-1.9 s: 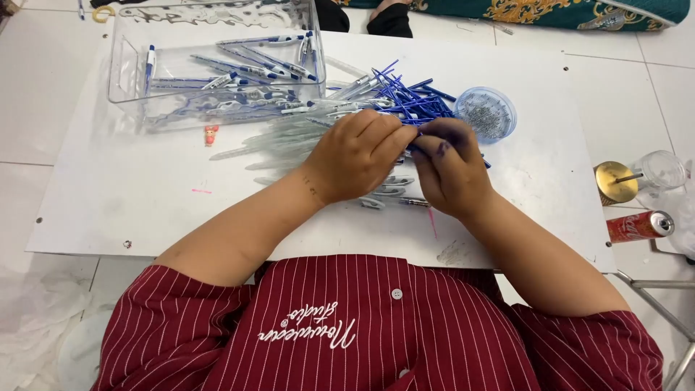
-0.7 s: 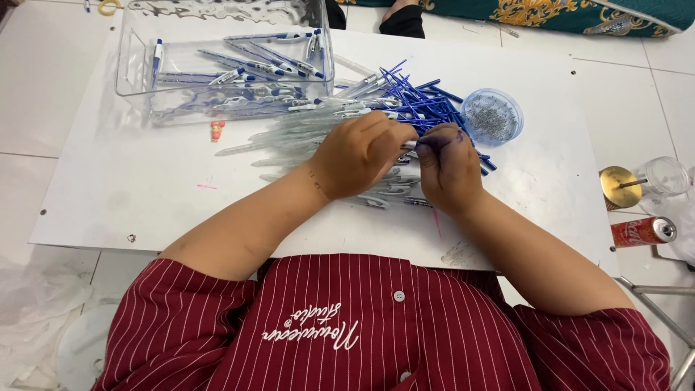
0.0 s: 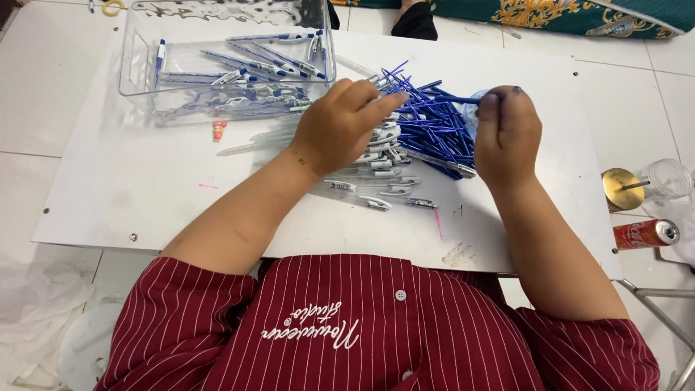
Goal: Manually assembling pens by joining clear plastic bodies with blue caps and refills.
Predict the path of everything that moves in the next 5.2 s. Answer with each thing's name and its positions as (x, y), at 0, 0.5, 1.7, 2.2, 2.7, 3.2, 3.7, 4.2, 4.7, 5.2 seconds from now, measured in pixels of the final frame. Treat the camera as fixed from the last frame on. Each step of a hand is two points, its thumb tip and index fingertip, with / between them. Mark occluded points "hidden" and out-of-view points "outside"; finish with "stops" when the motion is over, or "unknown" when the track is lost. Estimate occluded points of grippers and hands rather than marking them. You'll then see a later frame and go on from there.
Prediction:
clear pen with blue cap: (375, 109) (408, 135) (423, 146) (416, 149) hidden hidden hidden hidden hidden hidden
left hand: (368, 106)/(401, 98) (398, 134)/(419, 138) (426, 150)/(421, 156) (423, 152)/(413, 161) (393, 147)/(395, 143) (332, 56)/(320, 52) (295, 48)/(253, 98) (301, 51)/(255, 94) (301, 50)/(254, 98) (301, 46)/(255, 80)
right hand: (496, 96)/(482, 110) (418, 143)/(414, 127) (444, 128)/(415, 148) (441, 136)/(410, 151) (488, 84)/(485, 86) (490, 84)/(491, 92) (479, 93)/(491, 123) (487, 88)/(501, 119) (484, 89)/(498, 122) (489, 88)/(505, 125)

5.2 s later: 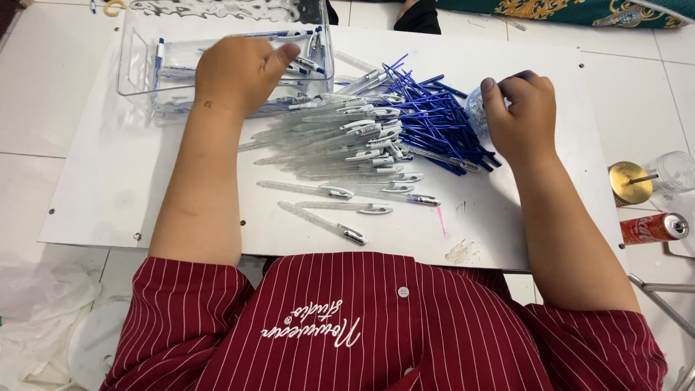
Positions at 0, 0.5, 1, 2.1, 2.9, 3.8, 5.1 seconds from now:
clear pen with blue cap: (277, 60) (361, 143) (415, 130) (394, 125) (392, 114) (383, 97) hidden
left hand: (297, 42)/(252, 78) (423, 227)/(457, 122) (408, 136)/(426, 111) (388, 123)/(434, 119) (377, 113)/(412, 109) (377, 107)/(406, 94) (385, 123)/(389, 119)
right hand: (489, 81)/(506, 118) (388, 184)/(406, 177) (457, 126)/(454, 123) (477, 113)/(459, 139) (428, 130)/(423, 116) (447, 109)/(445, 105) (476, 88)/(469, 97)

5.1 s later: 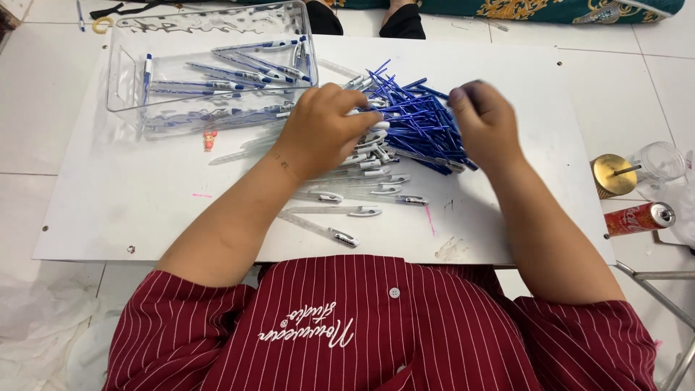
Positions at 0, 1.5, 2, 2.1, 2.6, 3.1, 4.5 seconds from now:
clear pen with blue cap: hidden hidden (272, 66) (285, 67) (391, 150) (398, 144) (362, 121)
left hand: (368, 125)/(372, 121) (309, 90)/(257, 113) (289, 53)/(258, 58) (282, 58)/(279, 65) (387, 147)/(392, 139) (388, 139)/(406, 133) (409, 148)/(396, 152)
right hand: (455, 88)/(449, 97) (457, 89)/(478, 117) (467, 83)/(478, 72) (460, 92)/(467, 78) (408, 149)/(406, 144) (418, 134)/(418, 140) (412, 127)/(392, 145)

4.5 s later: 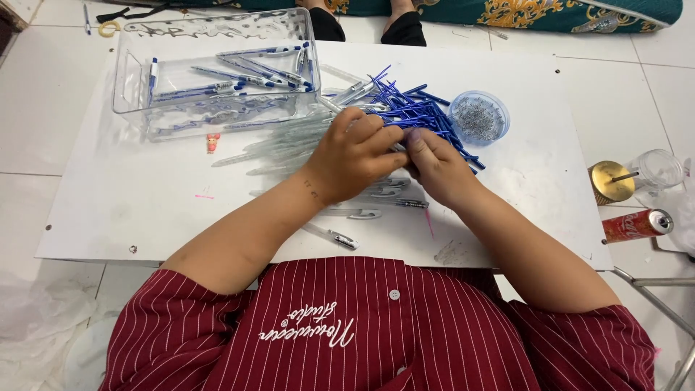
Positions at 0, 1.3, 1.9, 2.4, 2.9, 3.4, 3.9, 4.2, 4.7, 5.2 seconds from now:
clear pen with blue cap: (364, 126) (363, 119) (368, 106) (369, 99) (380, 109) hidden hidden hidden hidden hidden
left hand: (410, 153)/(397, 157) (408, 151)/(403, 151) (407, 157)/(397, 152) (365, 127)/(381, 113) (363, 129)/(390, 117) (382, 143)/(385, 124) (383, 136)/(386, 119) (380, 136)/(391, 109) (380, 139)/(386, 120) (383, 138)/(387, 121)
right hand: (413, 133)/(393, 150) (415, 136)/(394, 143) (410, 137)/(393, 140) (454, 112)/(455, 105) (412, 133)/(404, 118) (410, 135)/(414, 123) (421, 127)/(421, 121) (415, 134)/(419, 120) (409, 133)/(405, 127) (415, 126)/(417, 123)

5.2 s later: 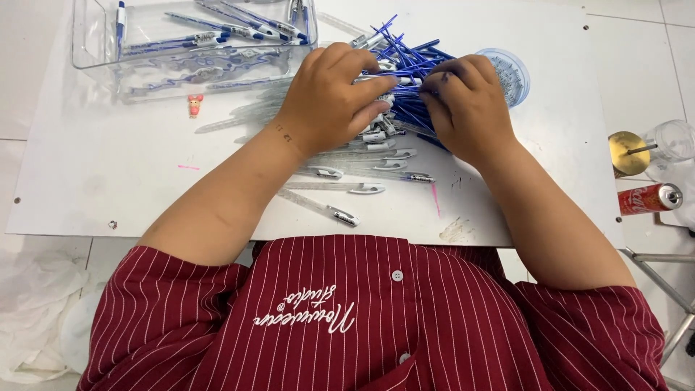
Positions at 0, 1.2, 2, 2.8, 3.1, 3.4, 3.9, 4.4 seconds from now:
clear pen with blue cap: hidden hidden hidden (347, 114) (385, 129) (397, 131) (406, 124) (358, 57)
left hand: (387, 103)/(393, 83) outside outside/(203, 62) (396, 168)/(444, 95) (402, 145)/(442, 106) (391, 112)/(437, 98) (390, 113)/(412, 112) (338, 75)/(384, 54)
right hand: (425, 89)/(427, 85) (498, 44)/(498, 44) (469, 69)/(481, 76) (388, 155)/(396, 138) (401, 137)/(402, 136) (419, 115)/(416, 118) (428, 114)/(424, 124) (491, 55)/(484, 64)

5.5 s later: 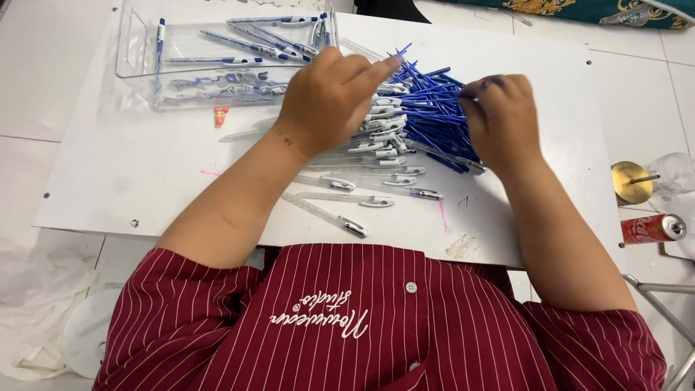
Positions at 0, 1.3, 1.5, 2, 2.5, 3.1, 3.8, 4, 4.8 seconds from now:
clear pen with blue cap: hidden hidden hidden hidden hidden (305, 20) (410, 113) (410, 116) (417, 141)
left hand: (366, 84)/(398, 62) (404, 105)/(417, 99) (371, 110)/(390, 100) (305, 24)/(285, 17) (299, 30)/(260, 88) (304, 23)/(278, 36) (401, 112)/(399, 107) (401, 114)/(403, 108) (403, 129)/(421, 131)
right hand: (461, 98)/(460, 94) (508, 77)/(491, 85) (571, 52)/(555, 56) (489, 94)/(500, 86) (482, 95)/(507, 116) (477, 93)/(479, 79) (454, 112)/(447, 111) (446, 124)/(443, 118) (432, 138)/(430, 144)

